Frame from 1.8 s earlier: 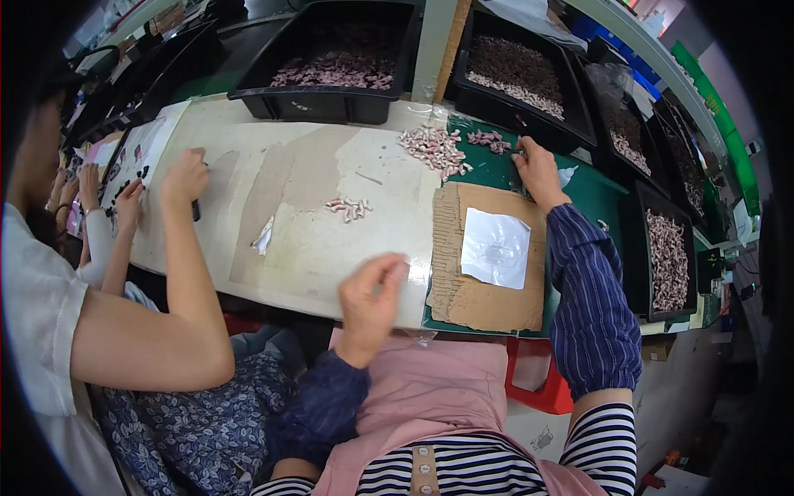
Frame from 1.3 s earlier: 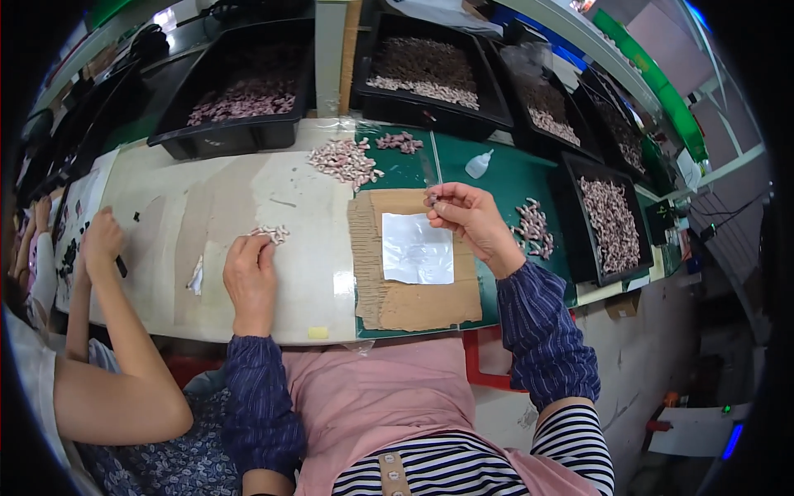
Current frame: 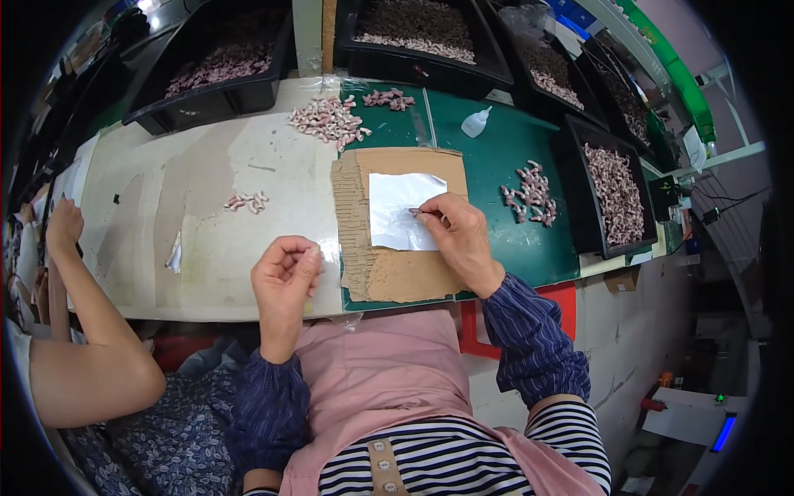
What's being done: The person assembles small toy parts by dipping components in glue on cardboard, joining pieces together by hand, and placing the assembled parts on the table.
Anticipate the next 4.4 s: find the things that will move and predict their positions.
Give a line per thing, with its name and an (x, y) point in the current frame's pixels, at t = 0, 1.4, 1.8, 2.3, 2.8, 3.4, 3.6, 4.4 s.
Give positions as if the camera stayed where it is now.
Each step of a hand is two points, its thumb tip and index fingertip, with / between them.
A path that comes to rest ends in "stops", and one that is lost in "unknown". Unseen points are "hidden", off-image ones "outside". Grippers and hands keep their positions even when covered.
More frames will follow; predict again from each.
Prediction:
mauve toy body: (414, 212) (389, 257) (397, 242) (425, 222) (420, 215) (415, 213) (393, 237) (392, 266)
pink and white toy limb: (315, 253) (381, 259) (388, 248) (425, 234) (421, 226) (415, 226) (394, 252) (390, 278)
pink and white toy limb: hidden hidden hidden hidden (318, 148) (367, 242) (371, 248) (383, 266)
left hand: (314, 251)/(313, 248) (372, 269)/(369, 263) (374, 248)/(369, 238) (306, 135)/(307, 130) (318, 147)/(319, 150) (358, 247)/(362, 235) (364, 249)/(369, 239) (377, 269)/(380, 259)
right hand: (424, 216)/(427, 211) (389, 265)/(393, 257) (404, 243)/(403, 238) (433, 223)/(432, 213) (428, 211)/(427, 206) (422, 212)/(425, 207) (403, 239)/(403, 228) (400, 268)/(399, 258)

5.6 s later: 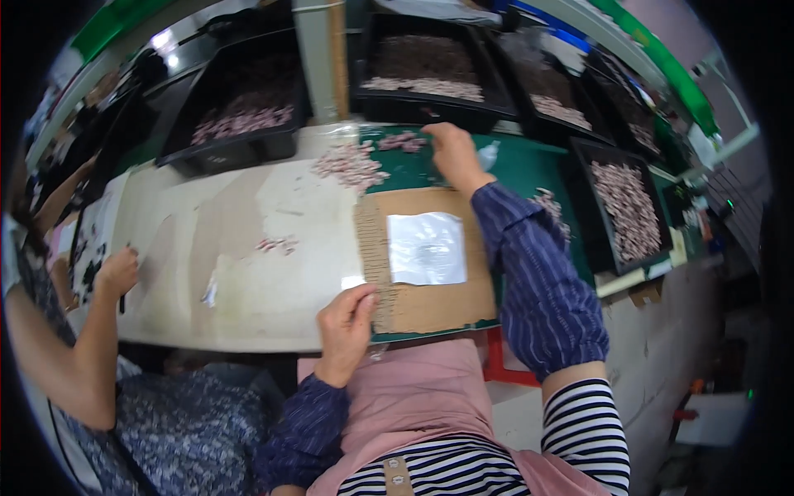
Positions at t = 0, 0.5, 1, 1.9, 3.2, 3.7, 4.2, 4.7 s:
mauve toy body: hidden (438, 151) (441, 218) (429, 251) (415, 286) (441, 256) (435, 252) (434, 254)
pink and white toy limb: hidden hidden hidden (365, 288) (409, 296) (440, 268) (436, 264) (434, 266)
pink and white toy limb: hidden hidden hidden hidden hidden hidden (369, 280) (390, 284)
left hand: (368, 297)/(370, 288) (283, 250)/(278, 244) (286, 253)/(285, 242) (355, 293)/(360, 283) (405, 302)/(401, 292) (302, 241)/(303, 233) (364, 283)/(369, 273) (382, 288)/(385, 279)
right hand: (438, 141)/(426, 128) (441, 156)/(438, 151) (449, 217)/(445, 209) (437, 256)/(440, 254) (423, 290)/(421, 283) (446, 255)/(447, 250) (444, 247)/(444, 245) (440, 249)/(440, 243)

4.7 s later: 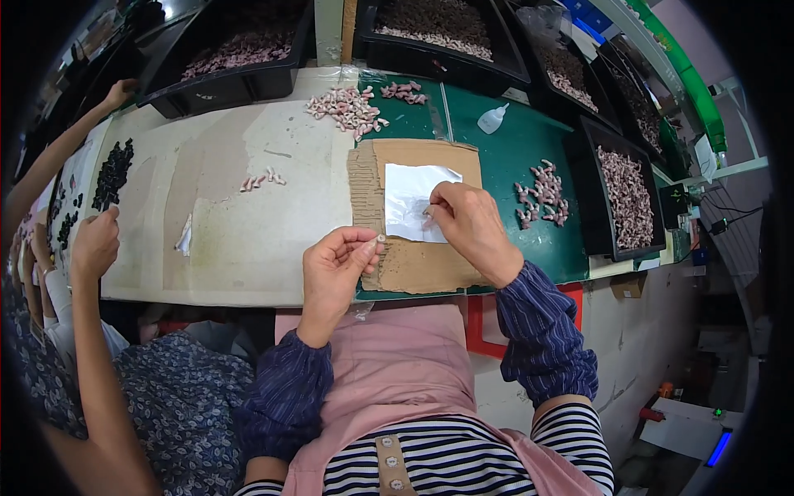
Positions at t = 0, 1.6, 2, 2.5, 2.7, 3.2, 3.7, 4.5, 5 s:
mauve toy body: (428, 211) (423, 237) (433, 229) (437, 230) (419, 235) (406, 251) (418, 256) (455, 244) hidden
pink and white toy limb: (427, 223) (420, 249) (430, 241) (433, 242) (417, 248) (403, 265) (412, 272) (446, 251) hidden
pink and white toy limb: (380, 239) (329, 208) stops
pink and white toy limb: hidden hidden hidden (335, 129) (364, 214) (395, 252) (404, 258) (443, 248) hidden
left hand: (371, 243)/(374, 233) (325, 212)/(327, 210) (326, 132)/(322, 127) (338, 134)/(337, 128) (361, 221)/(360, 209) (385, 257)/(388, 248) (390, 263)/(394, 251) (427, 265)/(436, 259) (309, 219)/(313, 206)
right hand: (435, 207)/(435, 200) (428, 241)/(429, 229) (440, 230)/(439, 220) (442, 233)/(442, 222) (426, 238)/(426, 228) (416, 254)/(419, 241) (422, 261)/(425, 248) (463, 247)/(459, 239) (532, 179)/(532, 174)

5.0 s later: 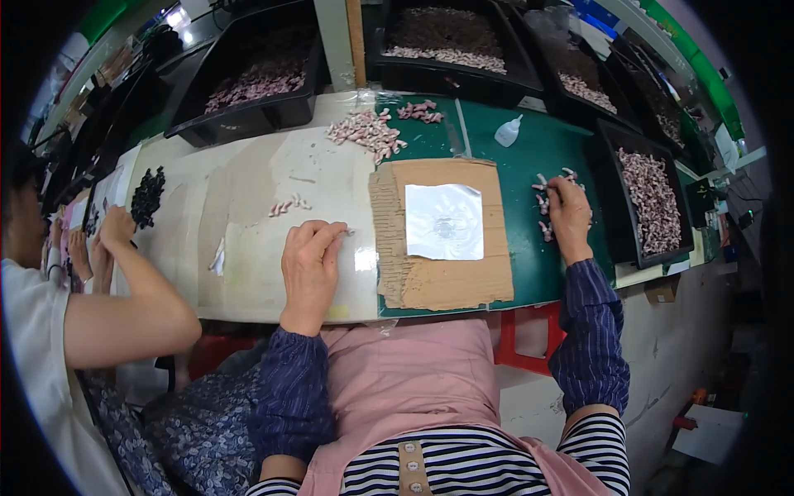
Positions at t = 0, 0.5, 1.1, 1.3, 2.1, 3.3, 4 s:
pink and white toy limb: (346, 231) (341, 227) (334, 223) (334, 222) (395, 264) (417, 271) (449, 237)
mauve toy body: hidden hidden (433, 120) (438, 126) (441, 228) (424, 268) (448, 226)
left hand: (333, 241)/(336, 229) (338, 238)/(336, 231) (332, 228)/(332, 219) (331, 227)/(331, 219) (393, 268)/(393, 259) (413, 276)/(410, 270) (368, 161)/(372, 152)
right hand: (551, 189)/(552, 184) (446, 116)/(441, 112) (437, 122)/(439, 117) (441, 129)/(446, 122) (452, 233)/(450, 225) (426, 270)/(429, 266) (457, 227)/(455, 217)

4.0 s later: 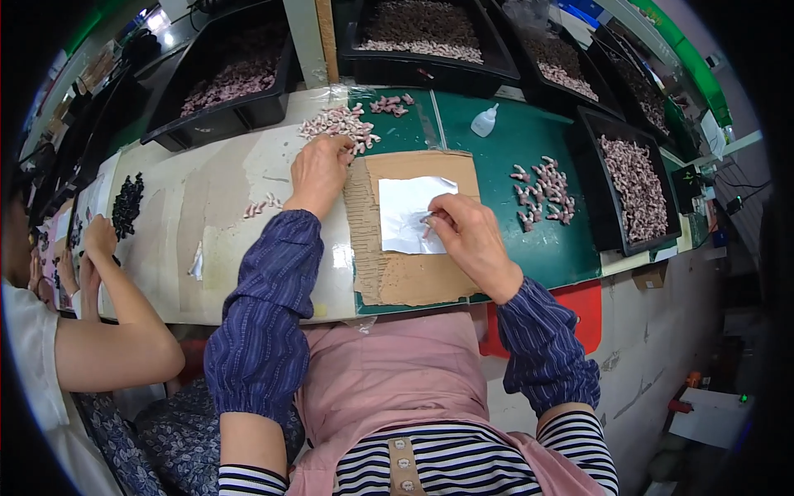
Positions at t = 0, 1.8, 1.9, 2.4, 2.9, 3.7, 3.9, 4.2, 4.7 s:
pink and white toy limb: (427, 231) (400, 282) (404, 285) (486, 228) hidden hidden hidden hidden hidden
mauve toy body: (427, 219) (403, 266) (406, 268) (493, 218) hidden hidden hidden hidden hidden
pink and white toy limb: hidden (393, 270) (397, 273) (484, 218) hidden hidden hidden hidden hidden
mauve toy body: hidden hidden hidden hidden hidden hidden (408, 102) (414, 103) (427, 216)
left hand: (344, 157)/(348, 147) (382, 277)/(387, 272) (381, 282)/(392, 277) (379, 269)/(383, 257) (286, 253)/(286, 244) (285, 211)/(285, 203) (284, 213)/(285, 205) (282, 213)/(282, 204) (296, 217)/(310, 210)
right hand: (435, 220)/(434, 211) (408, 265)/(409, 255) (410, 270)/(410, 262) (498, 221)/(497, 216) (531, 172)/(531, 170) (430, 103)/(426, 102) (413, 97)/(413, 95) (418, 105)/(424, 100) (434, 221)/(433, 211)

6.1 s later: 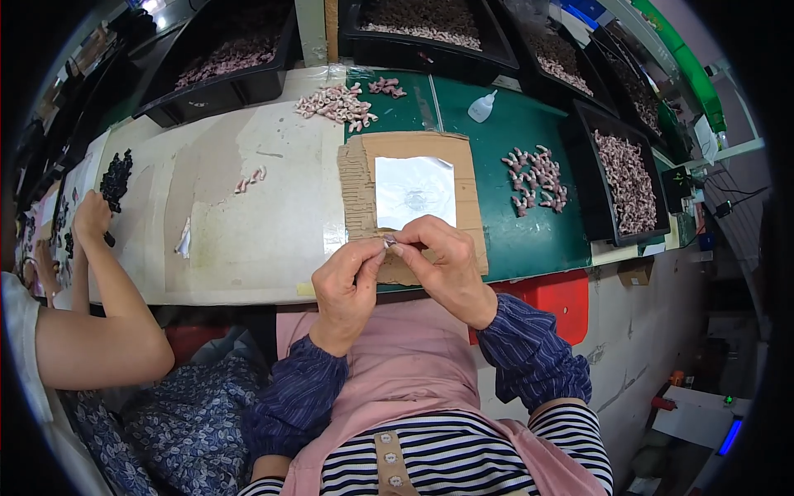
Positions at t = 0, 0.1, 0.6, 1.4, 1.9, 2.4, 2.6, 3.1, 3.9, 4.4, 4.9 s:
mauve toy body: (391, 241) (390, 242) (429, 207) (423, 196) (428, 200) (405, 222) (403, 226) (394, 243) hidden hidden hidden
pink and white toy limb: (385, 244) (385, 246) (422, 219) (424, 207) (430, 211) (406, 235) (405, 241) (387, 256) hidden hidden hidden
pink and white toy limb: hidden hidden hidden (366, 203) (373, 221) (386, 227) (393, 231) (385, 244) hidden hidden hidden
mauve toy body: hidden hidden hidden hidden hidden hidden hidden hidden hidden (395, 88) (426, 106)
left hand: (379, 255)/(378, 247) (381, 254)/(378, 248) (342, 137)/(341, 133) (358, 208)/(356, 204) (365, 225)/(362, 221) (381, 234)/(379, 228) (385, 237)/(384, 233) (377, 243)/(377, 241) (319, 218)/(322, 209) (301, 223)/(302, 216) (241, 190)/(241, 179)
right hand: (400, 247)/(403, 240) (398, 248)/(401, 243) (434, 213)/(433, 205) (431, 194)/(425, 187) (435, 199)/(434, 195) (414, 221)/(413, 209) (413, 227)/(411, 214) (401, 246)/(400, 241) (524, 153)/(525, 150) (409, 98)/(398, 86) (421, 112)/(424, 112)

